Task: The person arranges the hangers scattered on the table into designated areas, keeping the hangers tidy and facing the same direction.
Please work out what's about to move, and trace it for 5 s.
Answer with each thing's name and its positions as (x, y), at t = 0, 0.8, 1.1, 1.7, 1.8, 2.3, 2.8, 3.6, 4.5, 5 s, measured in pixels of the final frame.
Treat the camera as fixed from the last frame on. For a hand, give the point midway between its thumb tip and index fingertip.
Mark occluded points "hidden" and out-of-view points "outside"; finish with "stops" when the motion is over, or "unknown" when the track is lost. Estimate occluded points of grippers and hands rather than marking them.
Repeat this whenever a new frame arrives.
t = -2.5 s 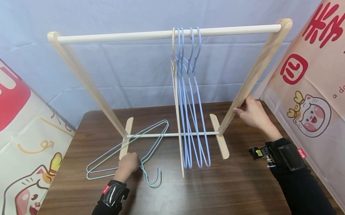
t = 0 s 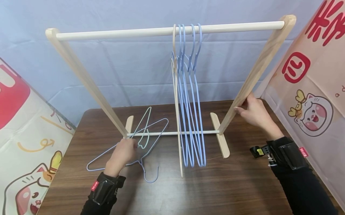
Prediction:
mint green wire hanger: (131, 143) (127, 148) (127, 147) (128, 145) (128, 144) (129, 139) (131, 130) (142, 114) (155, 97) (163, 91)
left hand: (138, 150) (132, 148) (130, 146) (129, 141) (130, 140) (131, 135) (133, 127) (145, 109) (156, 86) (167, 77)

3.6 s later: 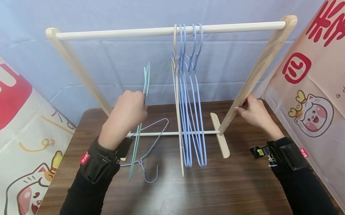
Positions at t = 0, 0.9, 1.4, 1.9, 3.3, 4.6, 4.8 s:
mint green wire hanger: (142, 113) (155, 97) (163, 91) (168, 97) (171, 104) stops
left hand: (145, 109) (157, 86) (167, 77) (174, 79) (155, 96) (142, 157) (142, 158)

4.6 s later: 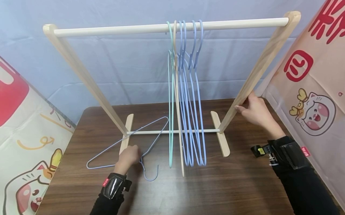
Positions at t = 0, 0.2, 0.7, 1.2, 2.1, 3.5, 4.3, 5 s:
light blue wire hanger: (132, 146) (132, 146) (131, 146) (129, 143) (128, 141) (143, 94) (153, 90) (169, 98)
left hand: (142, 155) (142, 156) (142, 159) (140, 150) (127, 140) (142, 91) (154, 74) (161, 75)

